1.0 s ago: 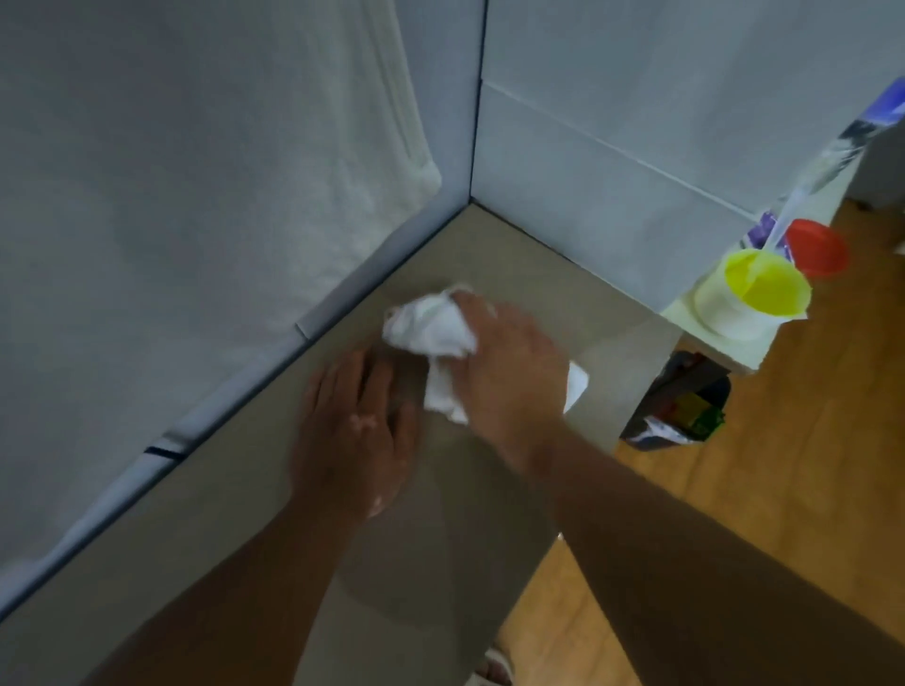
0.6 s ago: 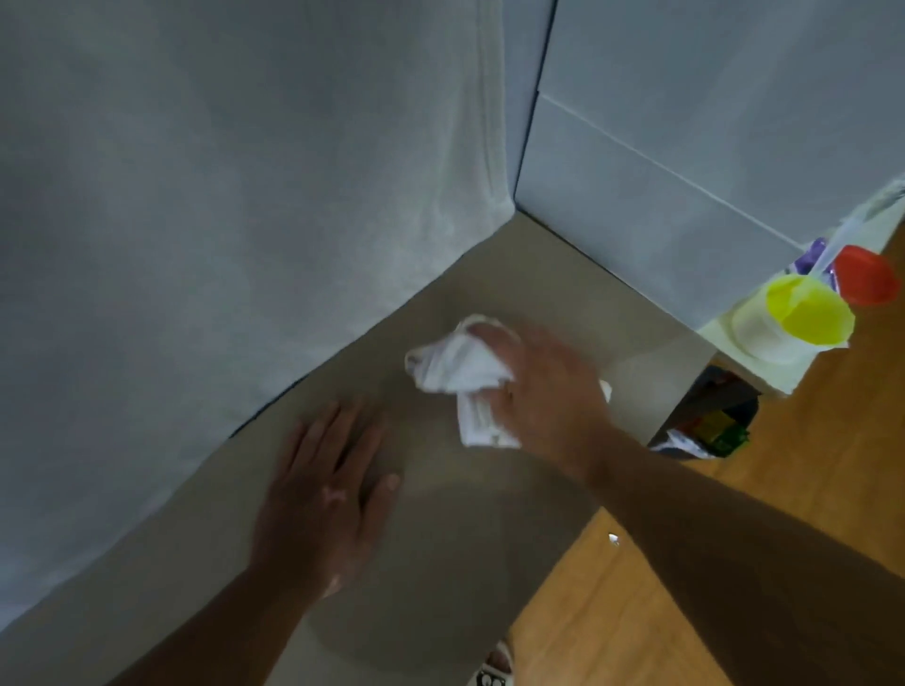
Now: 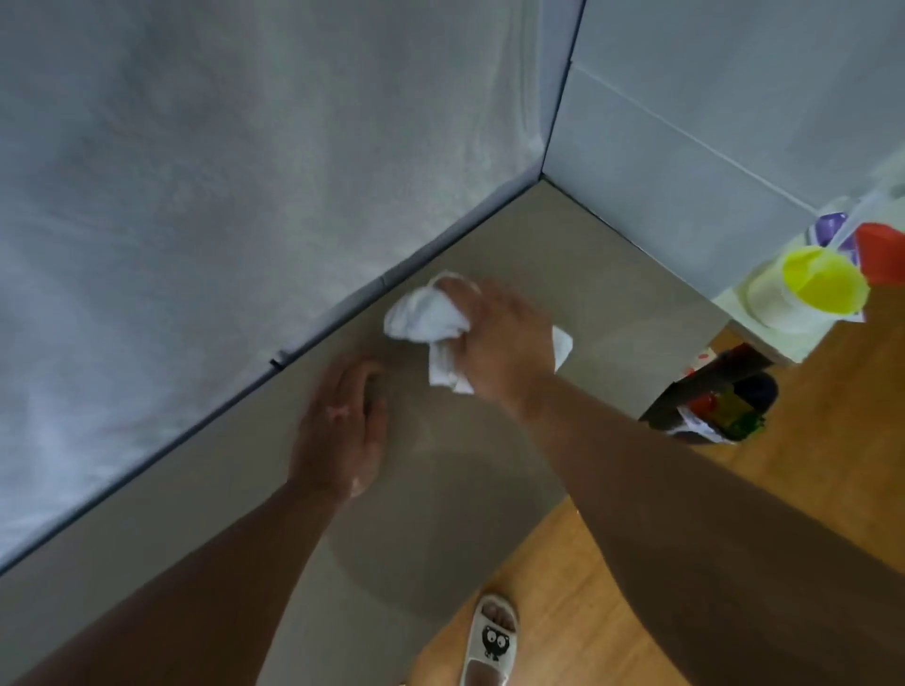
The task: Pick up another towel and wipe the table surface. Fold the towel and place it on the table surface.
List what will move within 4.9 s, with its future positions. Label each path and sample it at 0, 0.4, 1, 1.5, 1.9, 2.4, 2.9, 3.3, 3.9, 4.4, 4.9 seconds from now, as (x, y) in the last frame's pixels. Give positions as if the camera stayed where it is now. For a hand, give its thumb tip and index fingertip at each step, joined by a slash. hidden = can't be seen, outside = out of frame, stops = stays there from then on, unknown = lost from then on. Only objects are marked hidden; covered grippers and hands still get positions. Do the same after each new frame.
white folded towel: (447, 328) (382, 581) outside hidden hidden hidden hidden hidden hidden hidden hidden
left hand: (375, 396)/(370, 375) (297, 571)/(323, 575) outside unknown
right hand: (445, 337)/(440, 289) (396, 614)/(357, 537) outside unknown

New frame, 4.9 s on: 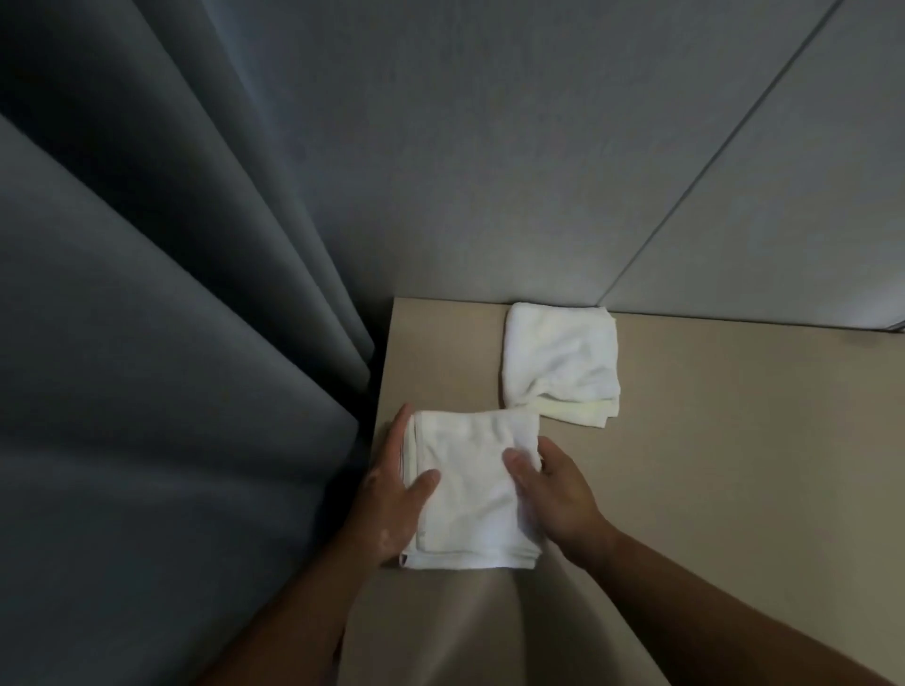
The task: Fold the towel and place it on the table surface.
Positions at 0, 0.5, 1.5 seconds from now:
white folded towel: (471, 488) (446, 359) (446, 350)
left hand: (434, 469)/(413, 405) (430, 376)/(411, 308) (429, 363)/(411, 311)
right hand: (506, 445)/(505, 442) (470, 376)/(490, 313) (482, 380)/(496, 343)

